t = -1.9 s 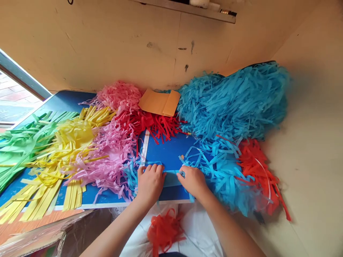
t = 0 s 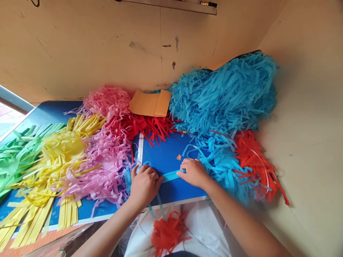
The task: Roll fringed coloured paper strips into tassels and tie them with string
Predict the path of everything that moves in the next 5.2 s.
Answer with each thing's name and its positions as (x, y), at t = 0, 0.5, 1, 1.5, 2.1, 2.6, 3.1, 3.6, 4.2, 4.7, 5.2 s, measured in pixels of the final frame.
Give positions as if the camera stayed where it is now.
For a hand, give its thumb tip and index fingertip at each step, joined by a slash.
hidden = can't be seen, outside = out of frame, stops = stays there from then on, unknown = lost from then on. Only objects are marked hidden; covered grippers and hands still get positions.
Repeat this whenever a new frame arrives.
blue fringed paper strip: (170, 176) (172, 176) (168, 175) (169, 176) (170, 178) (169, 176) (167, 178) (171, 177) (174, 176) (169, 175) outside
left hand: (161, 176)/(158, 180) (166, 183)/(167, 183) (160, 178)/(164, 179) (160, 179)/(161, 181) (158, 177)/(157, 180) (165, 180)/(166, 182) (164, 175)/(165, 180) (159, 178)/(159, 179) (163, 179)/(171, 178) (168, 176)/(169, 180) (180, 238)/(191, 238)
right hand: (179, 171)/(182, 173) (177, 179)/(178, 181) (174, 176)/(176, 177) (179, 175)/(180, 177) (180, 174)/(182, 176) (175, 175)/(177, 178) (171, 176)/(173, 178) (181, 174)/(184, 176) (181, 171)/(183, 171) (170, 173)/(172, 176) (184, 240)/(188, 235)

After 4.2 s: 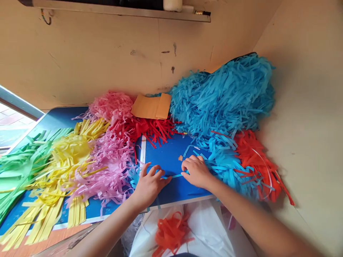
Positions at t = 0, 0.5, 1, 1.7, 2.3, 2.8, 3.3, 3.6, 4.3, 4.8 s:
blue fringed paper strip: (176, 176) (171, 175) outside (170, 226) (170, 210) (160, 215) (173, 242) (175, 245) (179, 252) (185, 218)
left hand: (165, 179)/(172, 178) (170, 175)/(171, 180) (180, 231)/(191, 230) (174, 210)/(177, 210) (168, 201)/(171, 208) (161, 197)/(161, 201) (175, 214)/(173, 218) (179, 221)/(177, 222) (185, 222)/(184, 226) (188, 220)/(189, 228)
right hand: (182, 171)/(185, 171) (172, 173)/(174, 176) (185, 233)/(189, 230) (176, 199)/(179, 201) (179, 138)/(180, 137) (173, 181)/(167, 182) (186, 205)/(179, 202) (188, 211)/(181, 211) (194, 214)/(192, 218) (194, 216)/(190, 221)

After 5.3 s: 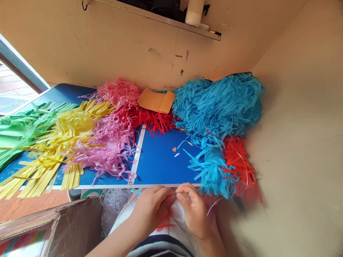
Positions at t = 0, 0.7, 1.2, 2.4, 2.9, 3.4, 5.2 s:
blue fringed paper strip: (173, 194) (177, 194) (178, 195) hidden (172, 210) (163, 219) hidden
white string: (245, 169) (245, 169) (245, 169) (243, 161) (201, 187) (206, 186) hidden
left hand: (172, 195)/(175, 200) (173, 197)/(175, 198) (177, 195)/(181, 195) unknown
right hand: (178, 194)/(176, 196) (182, 194)/(180, 195) (188, 196)/(185, 198) (243, 150)/(242, 152) (205, 186)/(202, 190) (183, 186)/(180, 193) unknown

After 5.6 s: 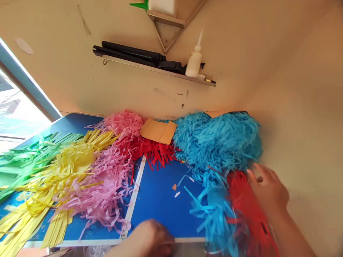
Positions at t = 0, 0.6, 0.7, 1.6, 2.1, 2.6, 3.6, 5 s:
red fringed paper strip: hidden (149, 147) (150, 147) (147, 136) (147, 141) (164, 171) (168, 191) (175, 193)
left hand: (171, 234)/(168, 237) (144, 149)/(144, 152) (145, 147)/(145, 150) (142, 118)/(139, 118) (143, 147)/(145, 149) (149, 179)/(153, 178) (160, 197)/(162, 200) (164, 195)/(165, 198)
right hand: (249, 167)/(252, 161) (155, 160)/(155, 158) (156, 160)/(156, 159) unknown

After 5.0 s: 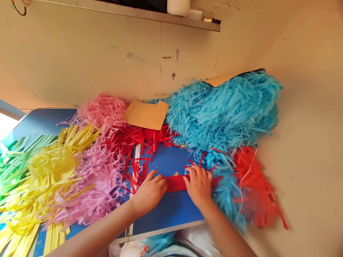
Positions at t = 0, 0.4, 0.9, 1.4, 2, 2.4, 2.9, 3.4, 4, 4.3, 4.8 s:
red fringed paper strip: (176, 183) (174, 183) (173, 180) (172, 179) (172, 178) (172, 177) (169, 178) (171, 179) (172, 178) (169, 177) (169, 178)
left hand: (164, 189)/(166, 190) (160, 186)/(165, 189) (163, 184)/(165, 185) (163, 179)/(162, 183) (163, 177)/(159, 180) (167, 182)/(168, 182) (165, 179)/(167, 181) (160, 179)/(159, 182) (161, 177)/(164, 178) (164, 179)/(167, 182) (165, 177)/(166, 180)
right hand: (187, 175)/(186, 171) (189, 185)/(181, 182) (185, 185)/(182, 182) (182, 176)/(186, 180) (182, 174)/(186, 177) (176, 182)/(177, 183) (174, 178)/(175, 177) (181, 176)/(183, 179) (180, 173)/(181, 173) (174, 176)/(175, 180) (171, 177)/(172, 177)

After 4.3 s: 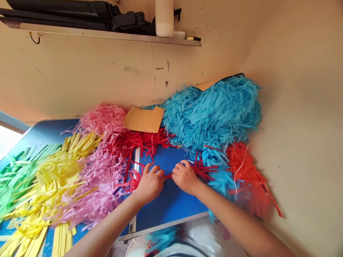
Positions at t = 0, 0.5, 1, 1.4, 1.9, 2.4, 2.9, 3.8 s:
red fringed paper strip: (168, 176) (168, 177) (168, 177) (168, 176) (169, 176) (175, 214) (172, 217) (157, 228)
left hand: (163, 178)/(166, 181) (164, 176)/(165, 179) (159, 178)/(159, 180) (159, 176)/(161, 176) (167, 177)/(168, 178) (165, 209)/(172, 208) (171, 202)/(176, 198) (161, 188)/(162, 194)
right hand: (172, 175)/(174, 179) (170, 176)/(171, 176) (177, 175)/(180, 176) (178, 172)/(180, 174) (171, 174)/(172, 179) (171, 210)/(172, 218) (172, 196)/(172, 196) (185, 151)/(182, 152)

